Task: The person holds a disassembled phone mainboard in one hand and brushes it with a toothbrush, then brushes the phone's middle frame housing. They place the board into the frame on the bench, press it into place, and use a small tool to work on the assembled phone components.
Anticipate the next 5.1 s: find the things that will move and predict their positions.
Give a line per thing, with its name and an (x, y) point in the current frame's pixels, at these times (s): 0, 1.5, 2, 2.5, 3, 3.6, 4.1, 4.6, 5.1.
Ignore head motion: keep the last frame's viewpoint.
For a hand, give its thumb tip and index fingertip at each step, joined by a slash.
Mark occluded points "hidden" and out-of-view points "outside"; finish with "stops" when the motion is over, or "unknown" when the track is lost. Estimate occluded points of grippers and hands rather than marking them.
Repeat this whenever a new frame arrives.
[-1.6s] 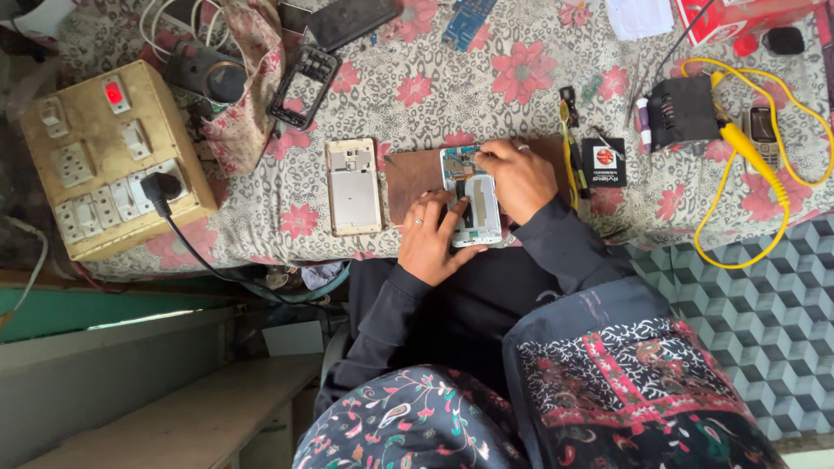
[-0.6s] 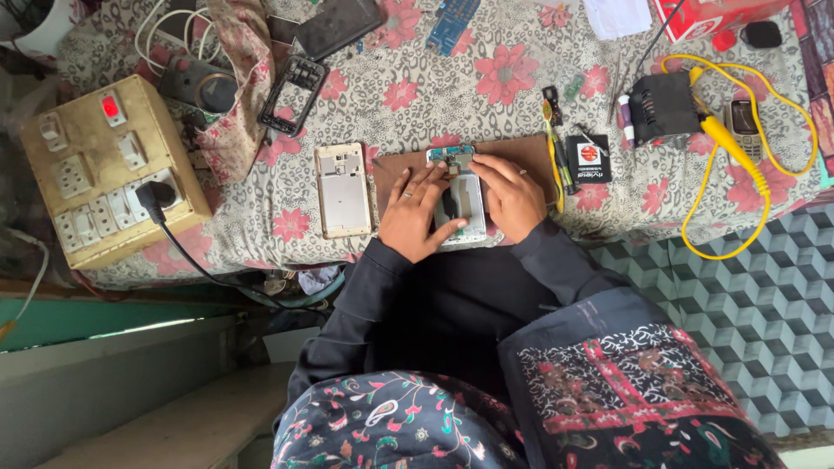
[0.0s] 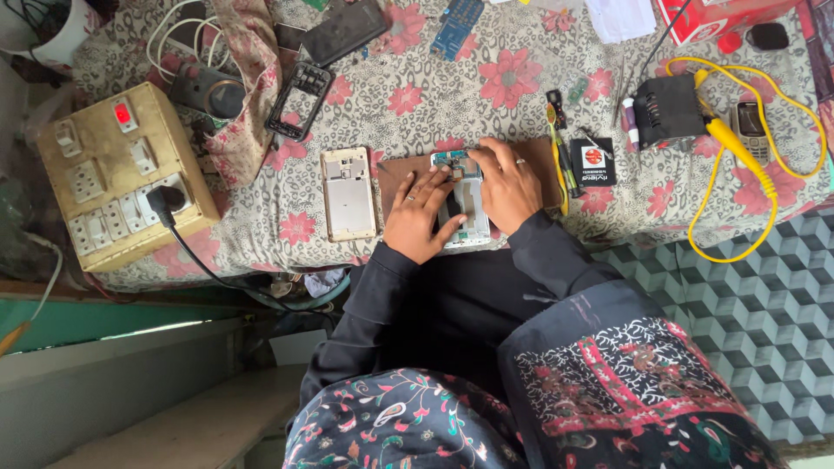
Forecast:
left hand: (463, 218)/(451, 182) (466, 197)/(452, 169) (466, 201)/(452, 167) (467, 197)/(454, 161) (463, 195)/(454, 167) (444, 193)/(441, 164) (438, 189)/(438, 168) (437, 184)/(437, 168) (445, 228)/(439, 203)
right hand: (487, 180)/(473, 157) (465, 180)/(457, 155) (461, 183)/(450, 156) (464, 179)/(457, 155) (489, 170)/(467, 153) (490, 189)/(466, 170) (500, 191)/(475, 165) (615, 159)/(609, 142) (611, 159)/(610, 145)

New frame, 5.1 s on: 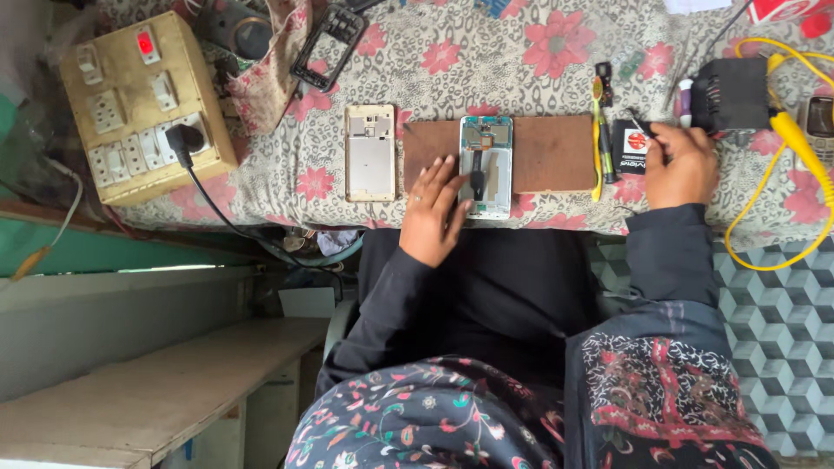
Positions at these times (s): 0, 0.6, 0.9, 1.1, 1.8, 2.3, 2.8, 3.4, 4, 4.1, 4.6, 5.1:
small black plastic phone cover strip: (641, 125) (498, 209) (504, 209) (495, 204) (482, 121) (480, 125) (479, 125) (476, 128) (473, 131) (479, 126) (489, 123) (478, 126)
left hand: (467, 202)/(464, 175) (465, 214)/(478, 207) (483, 233)/(489, 228) (492, 228)/(498, 223) (497, 209)/(482, 161) (496, 205)/(483, 163) stops
right hand: (653, 147)/(655, 131) (533, 213)/(534, 204) (518, 204)/(523, 190) (506, 214)/(505, 193) (493, 118)/(482, 111) (493, 122)/(480, 117) (493, 123)/(480, 118) (485, 114)/(478, 116) (491, 128)/(471, 125) (496, 122)/(473, 119) (525, 115)/(501, 115) (502, 132)/(488, 129)

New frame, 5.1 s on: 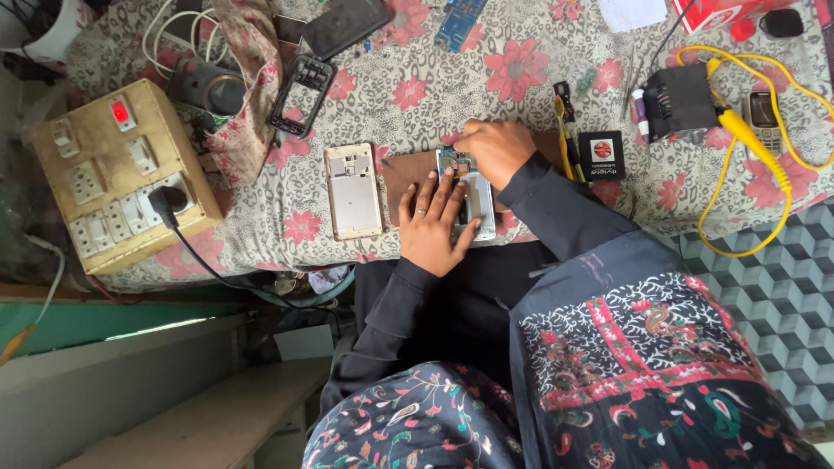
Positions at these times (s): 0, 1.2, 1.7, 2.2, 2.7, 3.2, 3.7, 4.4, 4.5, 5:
left hand: (476, 219)/(459, 182) (473, 214)/(459, 176) (483, 174)/(459, 135) (475, 177)/(453, 143) (471, 178)/(454, 141) (466, 176)/(450, 138) (324, 212)/(324, 201) (334, 199)/(331, 196) (331, 195)/(328, 195) (383, 174)/(373, 161)
right hand: (474, 152)/(460, 151) (589, 160)/(570, 149) (585, 200)/(571, 186) (561, 199)/(560, 186) (560, 200)/(561, 191) (560, 196)/(561, 188) stops

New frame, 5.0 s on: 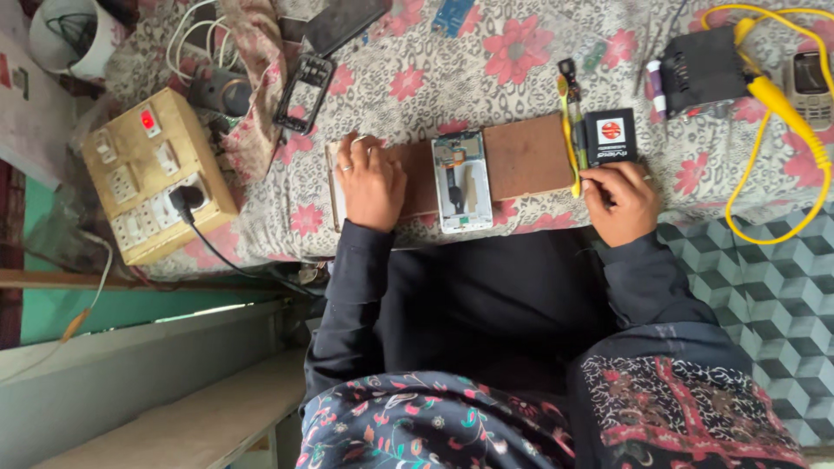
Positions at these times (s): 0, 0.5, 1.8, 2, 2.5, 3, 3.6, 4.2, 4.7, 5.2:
green and black precision screwdriver: (580, 138) (580, 138) (580, 138) (580, 138) (580, 138) (580, 138) (580, 138) (580, 138) (578, 148) (549, 154)
left hand: (396, 165)/(385, 152) (448, 166)/(451, 164) (462, 165)/(473, 156) (472, 171)/(465, 147) (496, 175)/(476, 138) stops
right hand: (588, 180)/(586, 171) (583, 188)/(584, 174) (494, 131)/(494, 125) (500, 121)/(500, 116) (497, 128)/(495, 124) (496, 132)/(491, 127) (502, 134)/(495, 130) (593, 128)/(592, 122) (590, 190)/(592, 175) (594, 143)/(613, 131)

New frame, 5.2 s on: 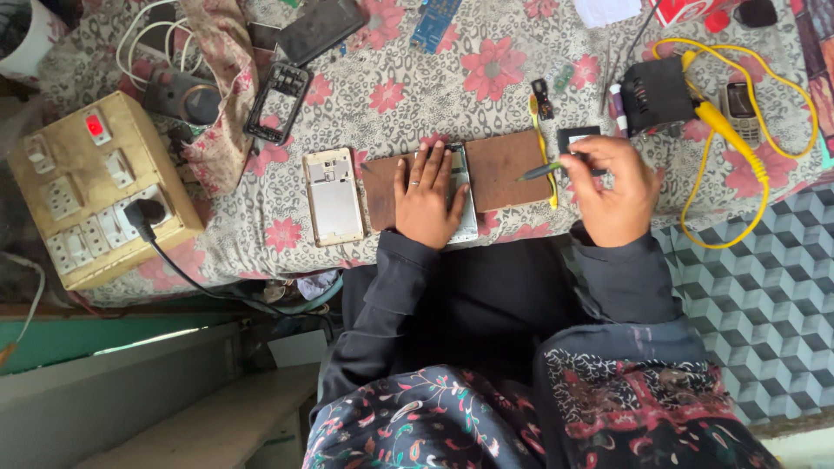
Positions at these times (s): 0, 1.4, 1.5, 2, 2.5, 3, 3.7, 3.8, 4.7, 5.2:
green and black precision screwdriver: (549, 168) (474, 109) (472, 108) (469, 103) (466, 113) (466, 115) (471, 125) (473, 123) (458, 115) (454, 115)
right hand: (562, 158)/(579, 147) (464, 126)/(488, 90) (464, 126)/(487, 90) (470, 123)/(486, 83) (463, 128)/(482, 93) (464, 130)/(486, 101) (464, 134)/(488, 109) (464, 135)/(490, 108) (459, 133)/(474, 101) (464, 133)/(473, 97)

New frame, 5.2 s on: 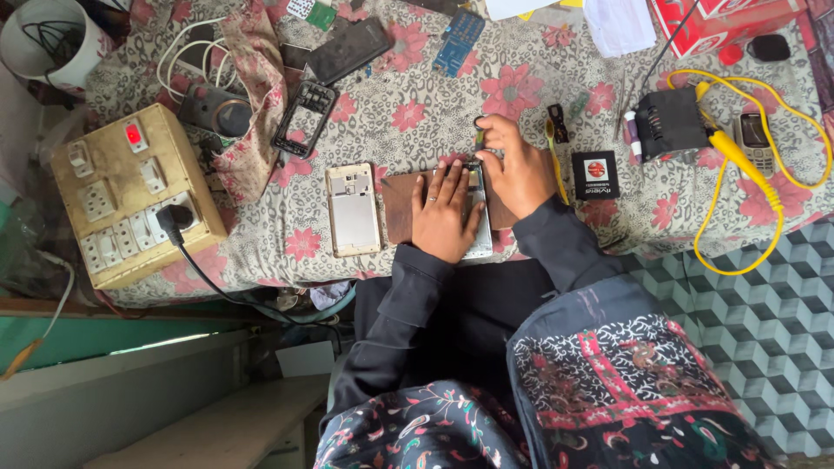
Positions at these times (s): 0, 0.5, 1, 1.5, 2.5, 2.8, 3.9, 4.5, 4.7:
green and black precision screwdriver: (480, 138) (490, 131) (485, 130) (482, 140) (486, 132) (518, 137) (506, 155) stops
left hand: (479, 204)/(464, 170) (480, 201)/(465, 167) (481, 203)/(466, 169) (484, 205)/(468, 171) (483, 199)/(466, 164) (476, 188)/(466, 159) (364, 192)/(364, 186) (378, 182)/(372, 172) (413, 177)/(409, 167)
right hand: (479, 153)/(490, 119) (486, 147)/(499, 108) (473, 147)/(490, 107) (483, 152)/(491, 117) (482, 142)/(500, 110) (505, 143)/(514, 118) (498, 155)/(495, 144) (493, 161)/(490, 149) (492, 162)/(490, 150)

